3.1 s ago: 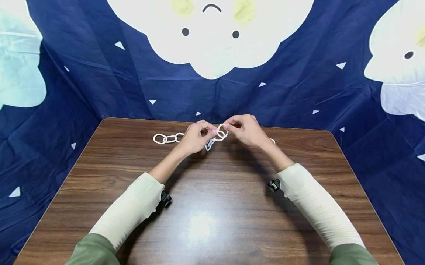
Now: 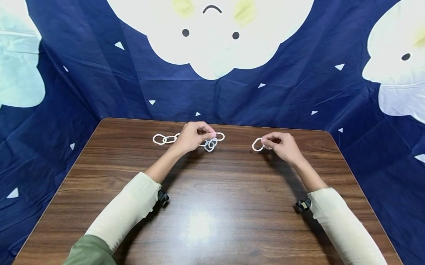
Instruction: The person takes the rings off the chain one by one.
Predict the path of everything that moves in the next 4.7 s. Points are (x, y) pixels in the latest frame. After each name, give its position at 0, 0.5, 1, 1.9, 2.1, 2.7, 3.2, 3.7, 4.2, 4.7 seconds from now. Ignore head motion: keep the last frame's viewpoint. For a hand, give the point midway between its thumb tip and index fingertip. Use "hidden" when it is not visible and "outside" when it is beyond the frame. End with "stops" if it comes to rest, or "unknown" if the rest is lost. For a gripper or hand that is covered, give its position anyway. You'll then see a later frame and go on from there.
white plastic ring: (258, 144) (263, 147) (268, 149) (276, 150) stops
right hand: (256, 141) (262, 144) (268, 145) (276, 148) (277, 149) (276, 148) (273, 140) (261, 138) (248, 138) (239, 137)

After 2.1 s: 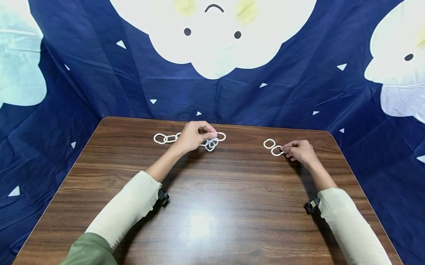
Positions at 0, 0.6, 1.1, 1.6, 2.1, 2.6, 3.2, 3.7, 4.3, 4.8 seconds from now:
right hand: (278, 149) (277, 148) (274, 140) (262, 138) (249, 137) (240, 137) (234, 136) (227, 136) (221, 137) (219, 137)

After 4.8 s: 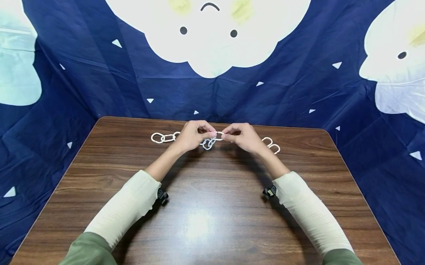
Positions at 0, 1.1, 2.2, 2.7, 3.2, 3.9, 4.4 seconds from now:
left hand: (210, 134) (208, 133) (204, 136) (206, 142) (207, 141) (206, 140) (205, 138)

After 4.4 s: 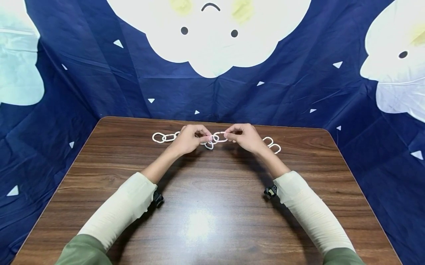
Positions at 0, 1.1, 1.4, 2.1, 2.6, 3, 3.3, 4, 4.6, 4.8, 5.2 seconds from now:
white plastic ring: (220, 137) (218, 146) (218, 147) (219, 149) (222, 149) (227, 150) (230, 151) (241, 151) (252, 150) (255, 151) (259, 151)
right hand: (219, 135) (215, 143) (215, 144) (216, 146) (220, 146) (225, 147) (229, 148) (240, 149) (251, 149) (255, 149) (259, 151)

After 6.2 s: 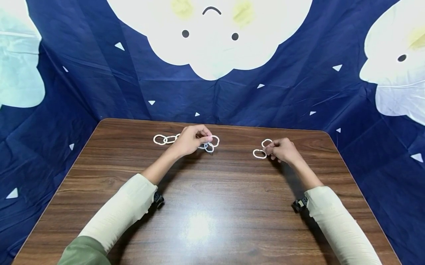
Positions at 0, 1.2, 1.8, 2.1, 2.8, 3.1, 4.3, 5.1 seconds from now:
right hand: (261, 151) (242, 143) (229, 143) (222, 142) (217, 141) stops

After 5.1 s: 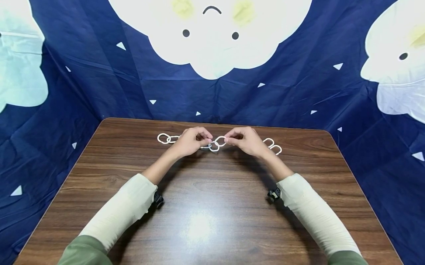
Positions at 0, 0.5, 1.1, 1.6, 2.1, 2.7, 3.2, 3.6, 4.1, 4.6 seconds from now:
white plastic ring: (220, 141) (221, 141) (221, 141) (222, 142) (222, 141) (221, 141) (220, 142) (221, 142) (224, 140) (230, 141)
left hand: (206, 140) (206, 144) (205, 146) (208, 144) (210, 145) (212, 146) (212, 146) (212, 148) (211, 145) (209, 144)
right hand: (219, 139) (220, 139) (220, 139) (221, 138) (219, 138) (216, 138) (215, 138) (215, 138) (220, 138) (228, 138)

